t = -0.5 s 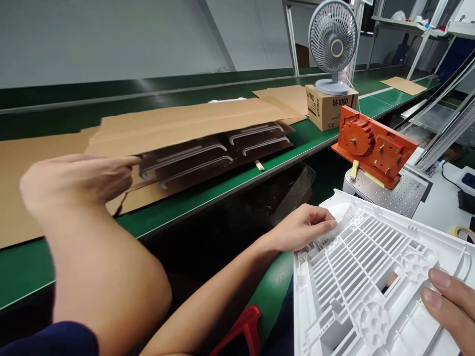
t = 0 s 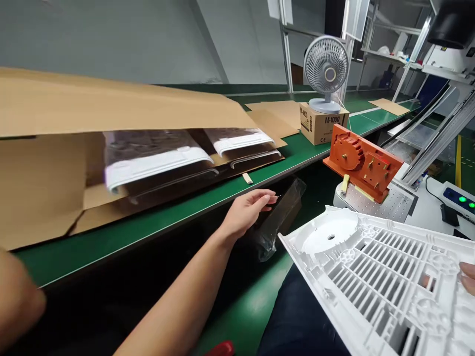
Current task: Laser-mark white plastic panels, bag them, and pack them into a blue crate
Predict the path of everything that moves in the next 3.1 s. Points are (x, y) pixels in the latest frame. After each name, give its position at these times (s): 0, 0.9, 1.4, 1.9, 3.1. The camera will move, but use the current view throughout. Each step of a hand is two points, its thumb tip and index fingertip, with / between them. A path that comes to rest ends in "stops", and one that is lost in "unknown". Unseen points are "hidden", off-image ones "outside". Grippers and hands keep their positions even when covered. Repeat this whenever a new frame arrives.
white plastic vented panel: (386, 277) (349, 168) (357, 162) (362, 163) (362, 160)
clear plastic bag: hidden (407, 261) (399, 236) (399, 232) (401, 241)
left hand: (275, 195)/(275, 195) (311, 152)/(299, 137) (323, 145)/(316, 131) (327, 144)/(320, 131) (329, 145)/(324, 133)
right hand: (451, 277)/(452, 264) (389, 200)/(392, 206) (382, 189)/(384, 196) (387, 191)/(390, 198) (389, 191)/(394, 196)

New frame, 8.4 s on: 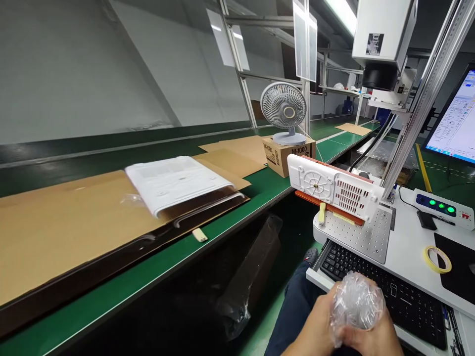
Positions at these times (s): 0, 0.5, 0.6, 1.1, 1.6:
clear plastic bag: (357, 305) (393, 286) (396, 279) (376, 233) (366, 211)
left hand: (361, 317)/(362, 297) (326, 258)/(326, 259) (305, 226)/(303, 235) (294, 185)/(284, 183) unknown
right hand: (343, 332)/(354, 277) (388, 278)/(395, 266) (391, 271)/(400, 260) (370, 229)/(379, 223) (363, 209)/(376, 205)

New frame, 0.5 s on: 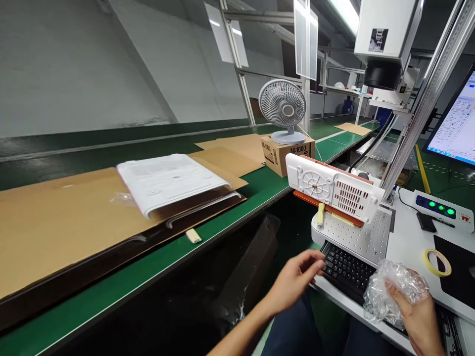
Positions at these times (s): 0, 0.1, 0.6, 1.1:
clear plastic bag: (393, 292) (396, 284) (376, 236) (366, 213)
left hand: (324, 262)/(325, 262) (303, 229)/(301, 238) (292, 186)/(283, 183) unknown
right hand: (388, 283)/(396, 270) (392, 276)/(400, 264) (370, 232)/(379, 225) (363, 211)/(376, 206)

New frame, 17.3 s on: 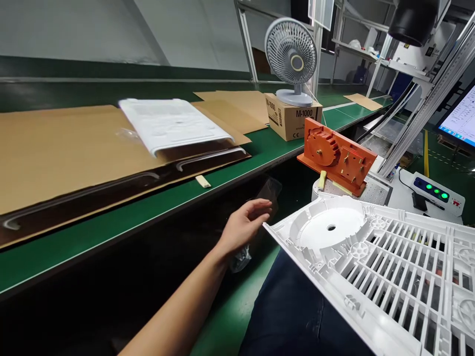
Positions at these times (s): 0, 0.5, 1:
white plastic vented panel: hidden (384, 253) (344, 189)
left hand: (276, 214)/(269, 204) (298, 219)/(290, 200) (284, 179)/(274, 175)

